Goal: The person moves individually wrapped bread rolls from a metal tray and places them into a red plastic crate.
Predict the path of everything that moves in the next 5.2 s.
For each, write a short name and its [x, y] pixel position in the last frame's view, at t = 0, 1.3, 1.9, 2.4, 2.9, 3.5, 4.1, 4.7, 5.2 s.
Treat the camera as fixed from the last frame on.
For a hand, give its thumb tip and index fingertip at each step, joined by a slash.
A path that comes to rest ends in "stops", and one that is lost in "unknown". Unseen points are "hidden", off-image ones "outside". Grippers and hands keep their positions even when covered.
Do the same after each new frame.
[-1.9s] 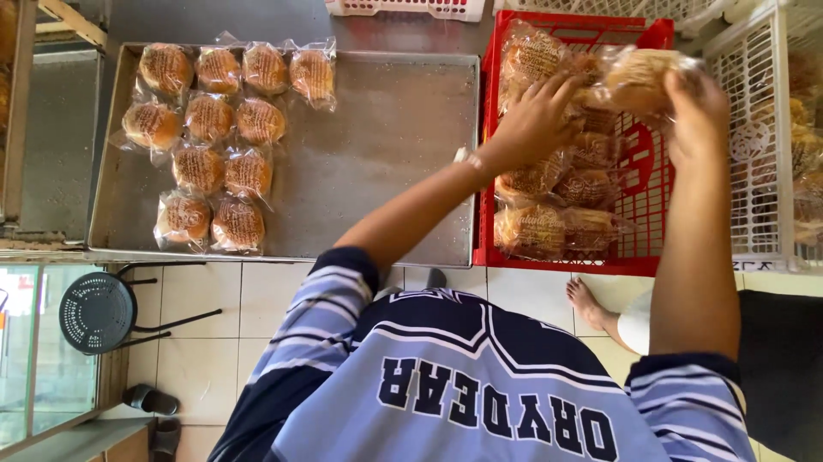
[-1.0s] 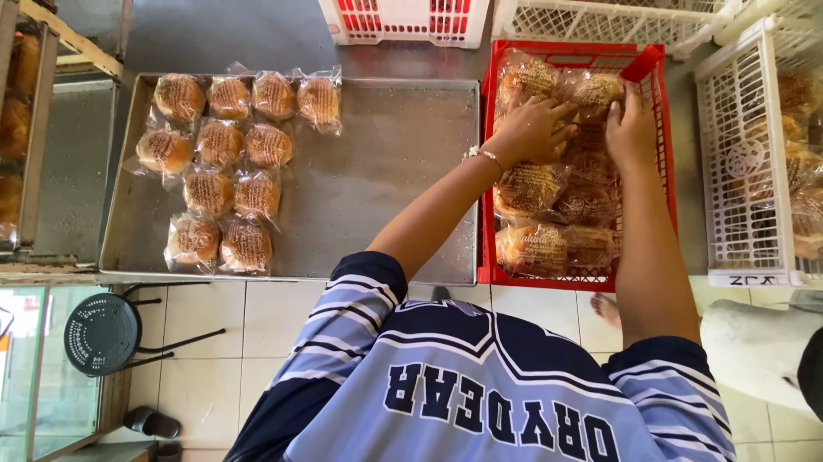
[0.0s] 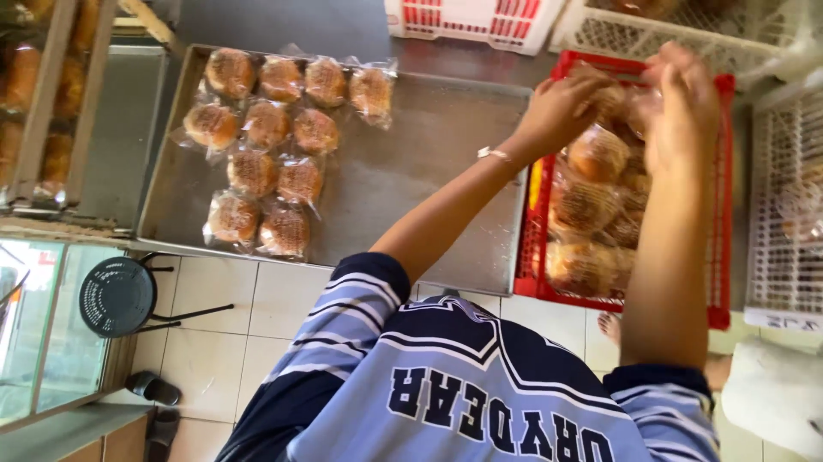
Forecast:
wrapped bread roll: [370, 92] [437, 129] [678, 178] [668, 183] [666, 188] [659, 189] stops
left hand: [599, 107]/[611, 81] [410, 99]/[401, 86] [643, 165]/[633, 136] [665, 206]/[659, 179] [633, 197]/[637, 183] [288, 139]/[276, 126] [288, 178]/[278, 166] [268, 218]/[249, 207] [254, 200]/[243, 201]
right hand: [668, 66]/[668, 47] [450, 158]/[486, 134] [697, 200]/[724, 174] [671, 200]/[696, 183] [663, 206]/[691, 182] [476, 232]/[474, 215] [339, 235]/[336, 222] [299, 259]/[295, 245] [303, 248]/[303, 225]

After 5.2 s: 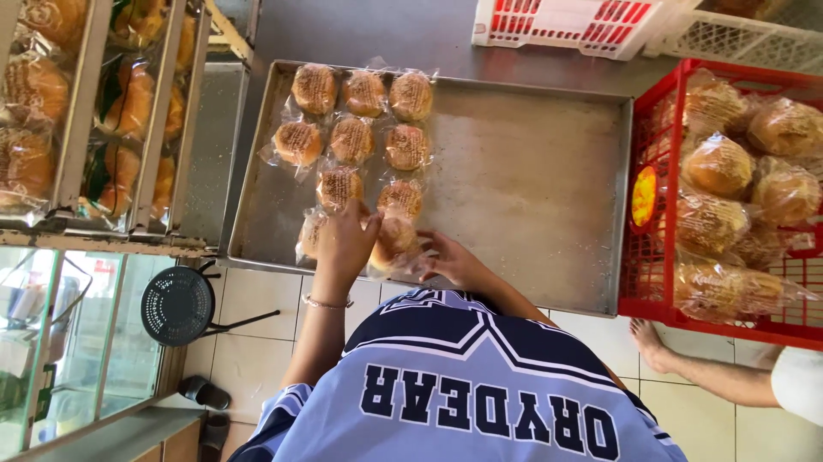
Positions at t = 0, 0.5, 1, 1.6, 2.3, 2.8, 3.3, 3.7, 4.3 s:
wrapped bread roll: [393, 244] [517, 215] [743, 232] [785, 256] [788, 240] stops
wrapped bread roll: [401, 199] [401, 199] [401, 199] [401, 199] [401, 199] [401, 199] [411, 208] [451, 221] [626, 277]
left hand: [382, 215]/[366, 215] [496, 217]/[494, 194] [716, 253]/[727, 230] [764, 290]/[778, 261] [656, 210]/[680, 185] [366, 220]/[351, 205] [406, 212]/[376, 186] [431, 222]/[428, 209] [596, 265]/[591, 251]
right hand: [421, 261]/[413, 237] [560, 230]/[563, 205] [787, 269]/outside [779, 277]/outside [793, 254]/outside [496, 242]/[486, 223] [432, 225]/[429, 213] [474, 231]/[475, 220] [665, 311]/[662, 280]

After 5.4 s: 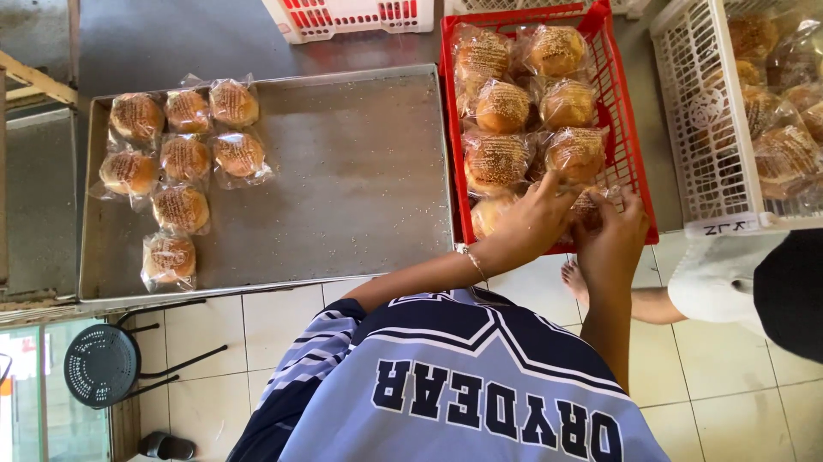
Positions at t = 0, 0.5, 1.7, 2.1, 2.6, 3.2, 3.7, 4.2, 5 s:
left hand: [571, 214]/[582, 183] [557, 211]/[575, 181] [478, 160]/[447, 115] [477, 160]/[448, 115] [478, 159]/[450, 115] [478, 158]/[449, 114] [479, 158]/[449, 115] [477, 159]/[449, 115] [471, 157]/[447, 117]
right hand: [573, 222]/[593, 194] [599, 218]/[618, 195] [630, 185]/[638, 176] [633, 186]/[639, 176] [635, 187]/[638, 178] [635, 187]/[640, 177] [637, 187]/[640, 176] [638, 189]/[642, 176] [717, 235]/[736, 232]

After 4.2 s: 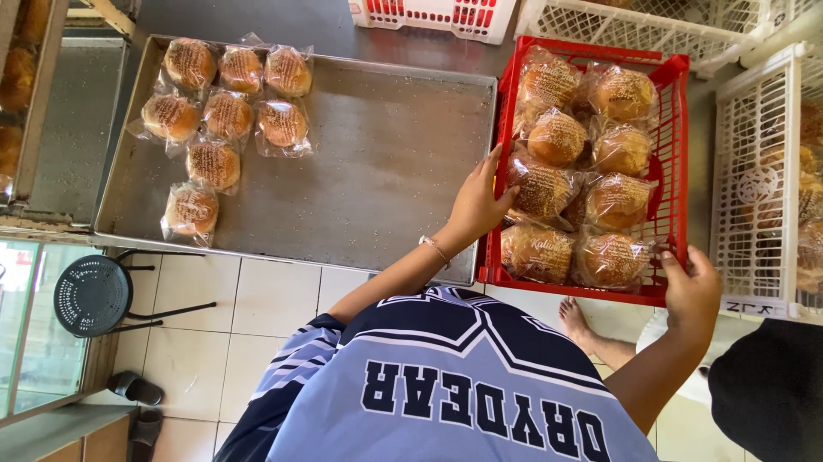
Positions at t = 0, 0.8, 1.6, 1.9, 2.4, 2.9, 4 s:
red plastic crate with yellow sticker: [586, 172] [586, 172] [585, 175] [583, 177] [574, 176] [588, 163] outside
left hand: [516, 189]/[499, 139] [511, 186]/[497, 140] [507, 192]/[492, 146] [506, 193]/[492, 147] [496, 200]/[485, 135] [490, 198]/[484, 127] outside
right hand: [666, 255]/[672, 243] [732, 319]/[751, 320] [595, 286]/[612, 305] [590, 287]/[574, 310] [576, 288]/[569, 286] [572, 296]/[584, 284] outside

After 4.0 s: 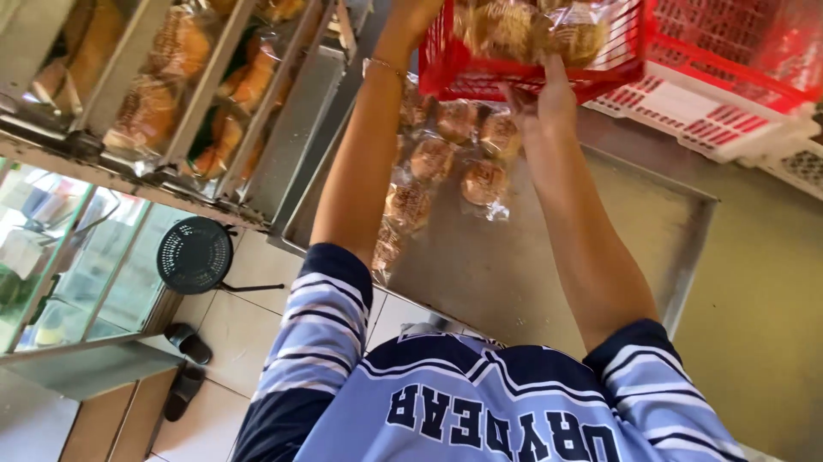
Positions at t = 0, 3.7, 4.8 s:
wrapped bread roll: [485, 182] [485, 182] [494, 197]
red plastic crate with yellow sticker: [534, 32] [467, 39] [467, 39]
red plastic crate: [736, 45] outside [784, 357]
left hand: outside [402, 206]/[401, 192] [500, 178]/[492, 163]
right hand: [553, 53]/[535, 59] outside outside

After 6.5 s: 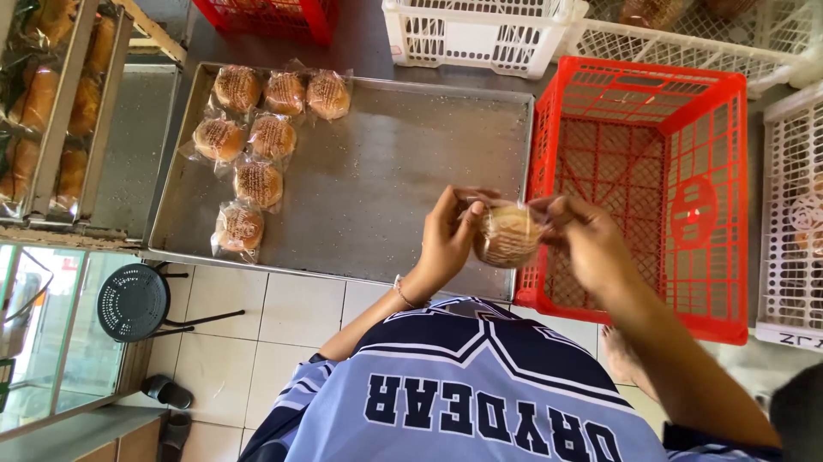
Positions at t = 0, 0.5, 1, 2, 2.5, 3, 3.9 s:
wrapped bread roll: [507, 235] [607, 115] [589, 114] [573, 113] [582, 112] stops
wrapped bread roll: [239, 227] [245, 224] [250, 223] [244, 224] [313, 194] [438, 169] [603, 144]
left hand: [477, 201]/[482, 197] [239, 221]/[206, 219] [273, 231]/[221, 213] [266, 231]/[209, 214] [281, 193]/[296, 171] [456, 193]/[409, 152] [352, 206]/[313, 172]
right hand: [558, 204]/[537, 210] [653, 74]/[642, 83] [627, 90]/[618, 99] [605, 97]/[622, 106] [549, 159]/[544, 143] [535, 180]/[523, 171] [604, 164]/[608, 122]

